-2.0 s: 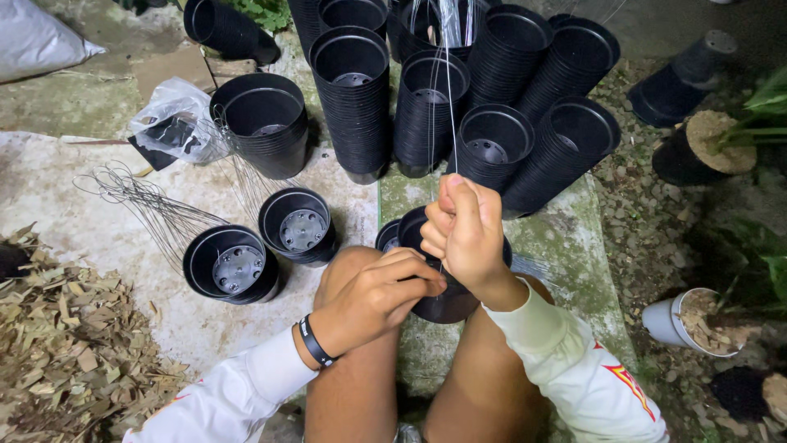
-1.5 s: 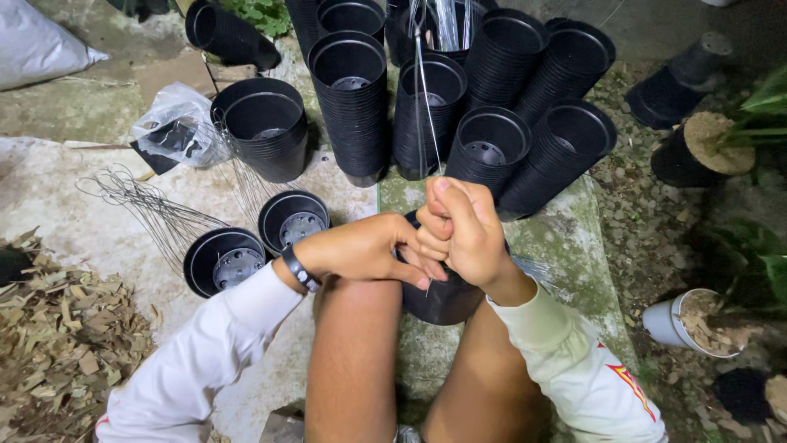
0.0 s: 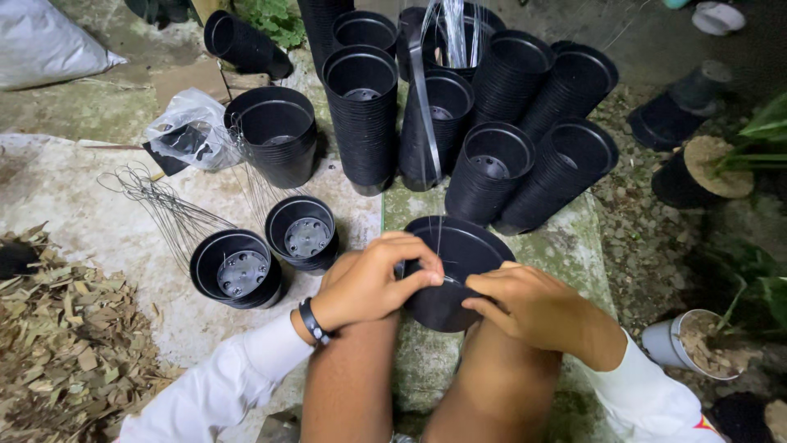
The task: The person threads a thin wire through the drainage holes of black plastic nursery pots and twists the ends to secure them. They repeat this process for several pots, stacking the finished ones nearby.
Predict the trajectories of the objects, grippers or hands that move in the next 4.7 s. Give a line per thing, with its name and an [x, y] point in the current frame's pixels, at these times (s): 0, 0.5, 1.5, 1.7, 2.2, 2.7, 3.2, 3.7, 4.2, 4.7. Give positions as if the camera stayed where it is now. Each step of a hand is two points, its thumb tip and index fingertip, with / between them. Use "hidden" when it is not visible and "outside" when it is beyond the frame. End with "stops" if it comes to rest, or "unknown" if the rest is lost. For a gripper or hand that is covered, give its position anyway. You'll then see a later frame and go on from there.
black plastic nursery pot: [453, 271] [498, 176] [448, 201] [443, 239] [469, 204] [486, 216] [493, 216] [497, 220] [507, 222] [507, 221]
thin wire pot hanger: [429, 135] [477, 38] [607, 54] [581, 52] [520, 43] [574, 101] [575, 100] [575, 103] [563, 94] [577, 101]
left hand: [441, 279]/[436, 271] [457, 167]/[454, 152] [429, 150]/[450, 136] [425, 156]/[448, 154] [431, 157]/[437, 161] [496, 186]/[495, 182] [504, 200]/[502, 191] [510, 198]/[505, 190] [518, 200]/[514, 195] [518, 193]/[512, 188]
right hand: [468, 308]/[467, 287] [464, 209]/[476, 207] [494, 247]/[500, 241] [497, 279]/[506, 273] [539, 193]/[541, 165] [517, 157]/[507, 165] [530, 155]/[519, 172] [529, 151]/[522, 169] [528, 149]/[524, 168] [534, 154]/[524, 166]

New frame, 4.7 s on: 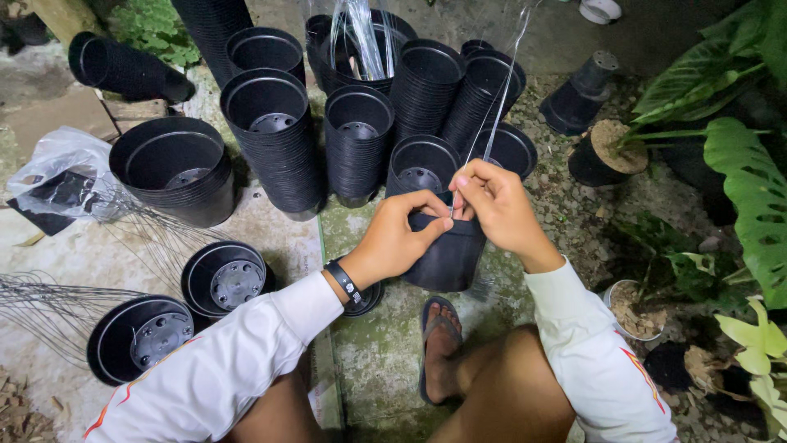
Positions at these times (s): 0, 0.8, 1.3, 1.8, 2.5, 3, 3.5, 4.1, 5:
black plastic nursery pot: [445, 253] [431, 214] [408, 301] [398, 332] [405, 328] [408, 333] [405, 332] [411, 290] [416, 158]
thin wire pot hanger: [494, 123] [498, 115] [440, 153] [431, 174] [408, 166] [419, 182] [452, 183] [435, 140] [408, 71]
left hand: [452, 223]/[445, 218] [464, 249]/[463, 241] [422, 303]/[420, 293] [413, 315]/[411, 305] [414, 308]/[413, 297] [415, 314]/[418, 306] [417, 322]/[431, 309] [420, 283]/[421, 276] [384, 165]/[374, 149]
right hand: [461, 179]/[453, 190] [488, 143]/[477, 165] [433, 198]/[428, 221] [427, 209]/[420, 227] [404, 199]/[399, 223] [408, 204]/[395, 223] [446, 335]/[443, 324] [448, 294]/[447, 280] [394, 194]/[397, 194]

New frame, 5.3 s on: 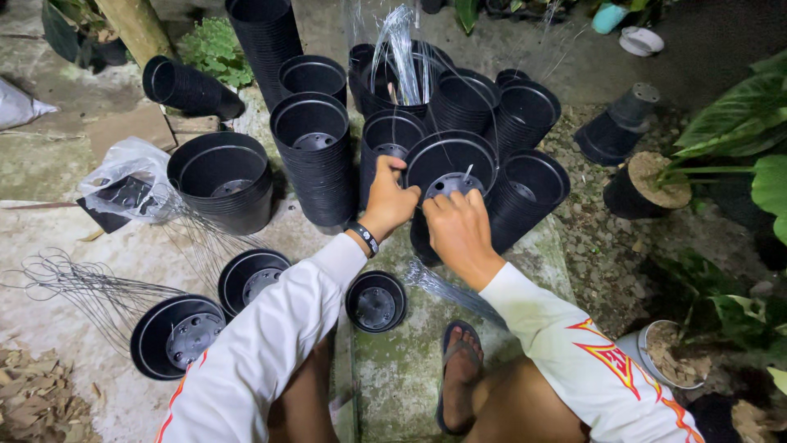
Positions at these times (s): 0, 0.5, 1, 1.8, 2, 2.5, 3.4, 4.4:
black plastic nursery pot: [450, 180] [442, 185] [371, 255] [378, 293] [366, 300] [342, 313] [349, 312] [318, 305]
thin wire pot hanger: [430, 105] [384, 114] [321, 143] [372, 177] [371, 188] [346, 177] [345, 182] [318, 162]
left hand: [415, 187]/[400, 167] [404, 197]/[396, 199] [361, 208]/[368, 201] [348, 148]/[372, 151] [355, 145]/[368, 161] [339, 138]/[354, 158] [335, 135]/[355, 155] [300, 114]/[323, 128]
right hand: [431, 216]/[432, 216] [417, 223]/[418, 222] [419, 279]/[411, 238] [391, 317]/[397, 304] [383, 325]/[389, 313] [367, 340]/[375, 326] [371, 337]/[382, 325] [372, 334]/[349, 316]

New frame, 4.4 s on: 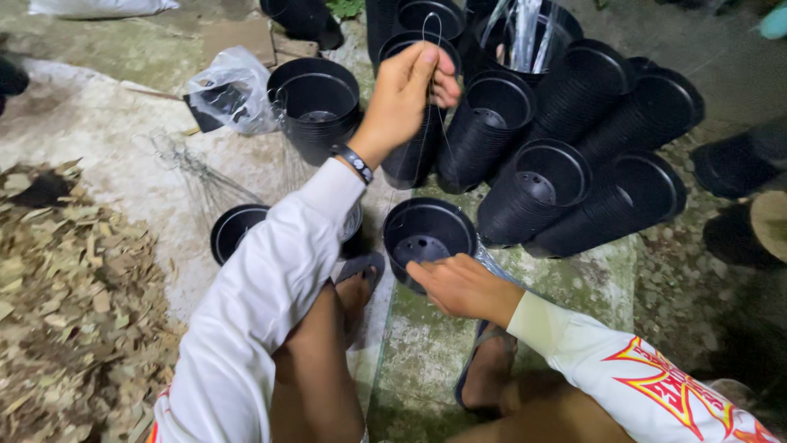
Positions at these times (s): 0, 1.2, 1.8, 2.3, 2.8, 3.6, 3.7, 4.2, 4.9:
black plastic nursery pot: [428, 241] [328, 195] [321, 211] [324, 212] [329, 213] [332, 200] stops
thin wire pot hanger: [434, 105] [294, 134] [295, 136] [294, 138] hidden hidden hidden hidden hidden
bundle of silver wire hangers: [494, 265] [494, 265] [494, 265] [494, 265] [494, 265] [521, 270] [520, 272] [518, 271] [535, 208]
left hand: [433, 47]/[451, 68] [287, 121]/[282, 112] [284, 121]/[283, 117] [291, 124]/[288, 118] [287, 123]/[276, 112] [264, 99]/[272, 79] [290, 97]/[298, 77] [459, 113]/[470, 97] [494, 190]/[500, 188]
right hand: [433, 292]/[415, 268] [354, 237]/[334, 227] [327, 247]/[336, 242] [326, 249]/[334, 244] [324, 257]/[330, 243] [497, 289]/[510, 266] [495, 291]/[506, 270] [506, 285]/[504, 274] [538, 246]/[544, 233]

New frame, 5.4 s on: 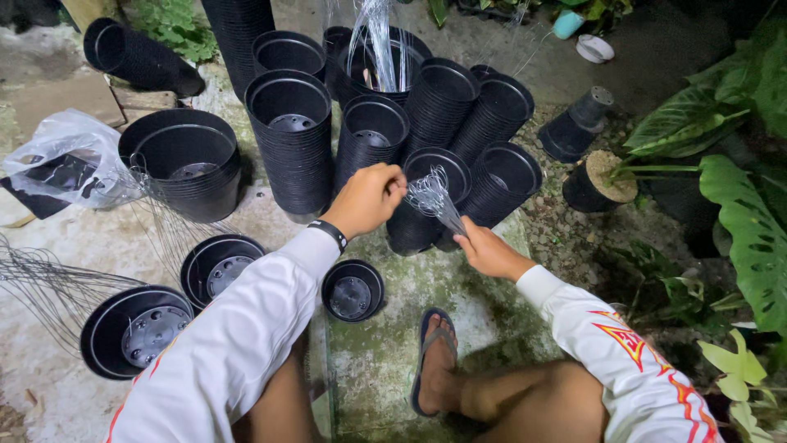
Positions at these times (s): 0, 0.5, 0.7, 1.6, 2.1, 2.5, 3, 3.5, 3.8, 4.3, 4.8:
bundle of silver wire hangers: [443, 207] [429, 226] [428, 230] [443, 261] [434, 277] [422, 280] stops
thin wire pot hanger: hidden hidden hidden [360, 142] [393, 162] [398, 188] [360, 147] [398, 95] [396, 100] [388, 110] [356, 94]
left hand: [404, 194]/[403, 190] [410, 208]/[407, 202] [402, 207]/[391, 203] [367, 142]/[360, 147] [385, 169]/[394, 152] [404, 194]/[416, 183] [419, 203]/[440, 194] [425, 167]/[429, 169] [419, 157]/[422, 161] [398, 145]/[404, 150] [382, 123]/[386, 130]
right hand: [456, 238]/[459, 226] [436, 251]/[439, 248] [437, 254]/[446, 257] [466, 287]/[464, 272] [457, 295]/[452, 282] [438, 248]/[436, 236] [454, 207]/[445, 215] [459, 183]/[451, 189] [439, 181]/[431, 186] [416, 179]/[412, 192] [396, 174]/[407, 176]

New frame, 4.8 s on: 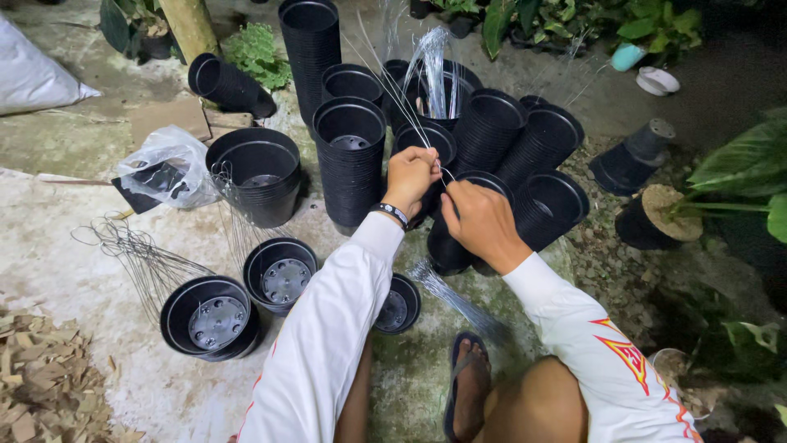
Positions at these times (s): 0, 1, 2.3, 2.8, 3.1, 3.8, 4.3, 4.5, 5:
thin wire pot hanger: [412, 123] [412, 178] [417, 178] [418, 207] [401, 202] [394, 197] [411, 223] [413, 233] [482, 219]
left hand: [433, 150]/[436, 156] [367, 132]/[370, 135] [410, 120]/[411, 124] [488, 223]/[501, 213] [474, 227]/[493, 218] [485, 217]/[484, 215] [487, 207]/[485, 204] [487, 206]/[484, 204] [467, 221]/[461, 218]
right hand: [443, 197]/[454, 199] [478, 247]/[481, 256] [505, 254]/[490, 250] [499, 229]/[505, 208] [490, 230]/[493, 225] [493, 222]/[503, 227] [496, 211]/[499, 215] [497, 210]/[498, 215] [549, 225]/[552, 228]

